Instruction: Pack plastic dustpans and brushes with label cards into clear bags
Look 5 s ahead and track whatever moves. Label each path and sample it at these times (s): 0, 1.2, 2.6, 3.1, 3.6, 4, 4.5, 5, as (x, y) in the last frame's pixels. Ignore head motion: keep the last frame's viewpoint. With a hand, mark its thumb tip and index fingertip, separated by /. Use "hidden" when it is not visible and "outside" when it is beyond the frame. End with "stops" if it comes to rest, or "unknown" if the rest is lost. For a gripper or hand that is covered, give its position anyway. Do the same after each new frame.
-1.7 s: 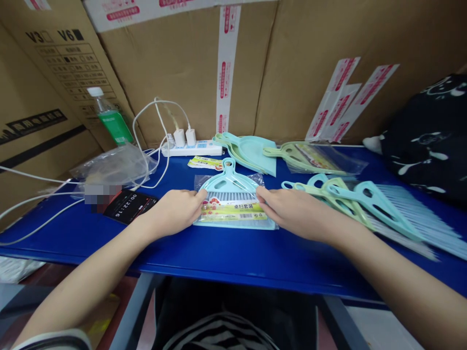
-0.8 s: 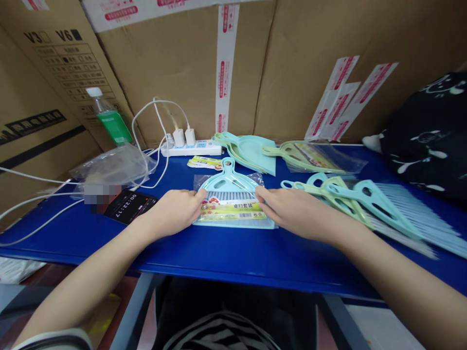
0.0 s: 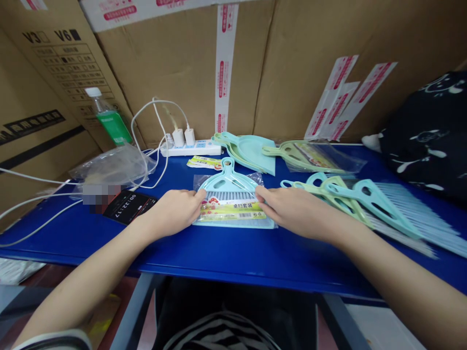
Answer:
right hand: (259, 200)/(261, 203) (260, 202)/(263, 207) (264, 189)/(261, 185) (266, 194)/(260, 184) (266, 195)/(260, 186) (272, 192)/(265, 184) (280, 190)/(278, 182) (274, 194)/(274, 187)

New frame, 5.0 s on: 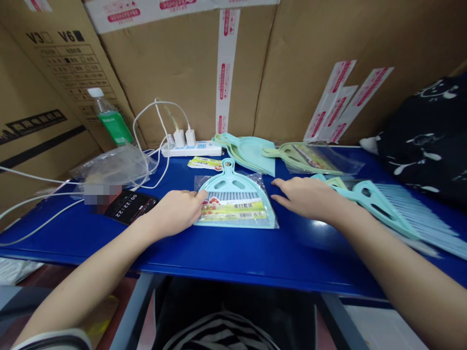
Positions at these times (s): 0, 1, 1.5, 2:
right hand: (274, 195)/(274, 188) (275, 187)/(272, 184) (271, 192)/(266, 180) (268, 191)/(262, 188)

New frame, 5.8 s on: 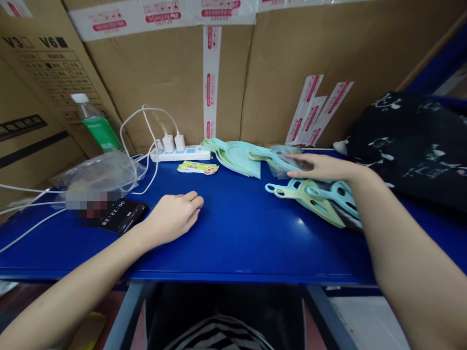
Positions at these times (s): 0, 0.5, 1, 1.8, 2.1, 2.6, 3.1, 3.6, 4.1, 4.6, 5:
light blue hand brush: (348, 198) (348, 198) (348, 198) (308, 201) (305, 203) (307, 200) (310, 199) (310, 205) (291, 210) (259, 224) (253, 222)
light blue dustpan: (240, 157) (240, 157) (240, 157) (240, 157) (240, 157) (241, 155) (242, 156) (216, 166) (220, 201) (229, 208) (234, 212)
left hand: (196, 209)/(194, 212) (195, 208)/(194, 212) (196, 208)/(195, 211) (202, 206)/(203, 207) (210, 199)/(213, 197) (237, 171)/(240, 172) (240, 163)/(241, 166) (200, 186)/(209, 188) (210, 225)/(213, 230) (227, 235)/(227, 236) (192, 188)/(198, 189)
right hand: (283, 172)/(283, 156) (293, 163)/(292, 158) (302, 191)/(305, 187) (252, 193)/(246, 191) (260, 198)/(253, 195) (262, 198)/(255, 196) (265, 197)/(257, 194) (259, 199)/(248, 195) (246, 204)/(241, 203) (222, 210)/(214, 205) (218, 207)/(214, 203)

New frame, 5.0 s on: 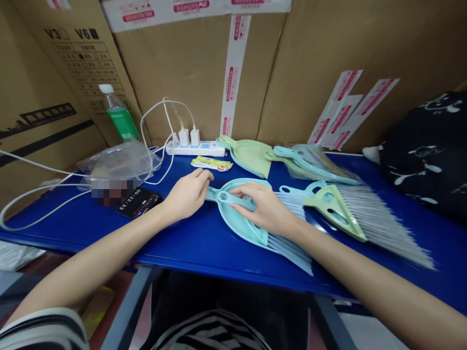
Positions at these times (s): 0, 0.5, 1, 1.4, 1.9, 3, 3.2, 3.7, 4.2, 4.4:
light blue hand brush: (270, 222) (269, 224) (264, 225) (264, 225) (264, 226) (265, 225) (265, 225) (260, 224) (237, 215) (238, 214)
light blue dustpan: (247, 210) (259, 218) (262, 228) (262, 228) (263, 228) (262, 228) (263, 228) (260, 227) (239, 219) (240, 218)
left hand: (206, 182)/(212, 183) (217, 188)/(222, 192) (222, 193)/(225, 203) (229, 199)/(228, 205) (228, 201)/(229, 203) (229, 205)/(230, 205) (229, 207)/(230, 206) (223, 205)/(224, 208) (201, 195)/(201, 201) (203, 193)/(200, 202)
right hand: (231, 203)/(227, 199) (229, 202)/(222, 198) (231, 207)/(220, 197) (231, 210)/(218, 196) (235, 208)/(217, 193) (237, 209)/(220, 195) (237, 209)/(221, 195) (238, 209)/(225, 190) (246, 199)/(237, 189) (252, 194)/(238, 191)

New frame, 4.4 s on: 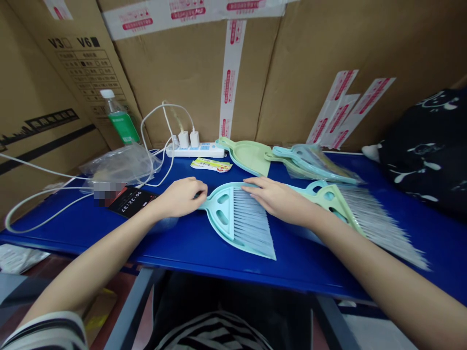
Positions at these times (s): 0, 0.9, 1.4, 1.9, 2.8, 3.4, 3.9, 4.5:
light blue hand brush: (237, 215) (237, 215) (237, 215) (237, 211) (237, 211) (237, 211) (237, 211) (247, 211)
light blue dustpan: (239, 219) (239, 219) (239, 219) (240, 218) (240, 218) (240, 218) (240, 218) (250, 218)
yellow-green label card: (212, 164) (220, 165) (221, 167) (246, 206) (252, 216) (253, 216) (253, 215) (265, 218)
left hand: (202, 195)/(200, 204) (219, 169)/(224, 172) (223, 171)/(226, 174) (235, 222)/(238, 222) (252, 257)/(246, 235) (253, 253)/(249, 238) (249, 250)/(247, 248) (255, 256)/(261, 252)
right hand: (251, 195)/(237, 192) (261, 193)/(239, 190) (260, 193)/(240, 191) (257, 186)/(246, 182) (251, 189)/(237, 185) (253, 192)/(243, 192) (254, 187)/(242, 184) (266, 184)/(255, 188)

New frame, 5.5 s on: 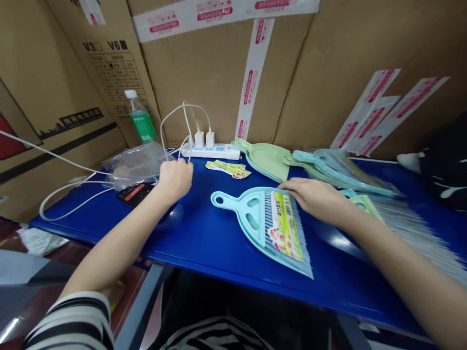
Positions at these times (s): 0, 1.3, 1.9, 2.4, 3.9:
light blue hand brush: (266, 219) (266, 219) (265, 219) (269, 217) (276, 211)
light blue dustpan: (269, 226) (270, 225) (269, 225) (273, 224) (279, 218)
yellow-green label card: (285, 225) (285, 225) (286, 223) (293, 224) (299, 219)
clear plastic bag: (139, 163) (174, 176) (189, 204) (192, 202) (202, 199)
left hand: (184, 173)/(186, 173) (209, 192)/(205, 196) (216, 213)/(223, 204) (206, 217)/(213, 199) (216, 191)/(213, 194)
right hand: (287, 188)/(274, 194) (309, 194)/(288, 192) (277, 188)/(271, 193) (283, 185)/(282, 195) (293, 182)/(297, 194)

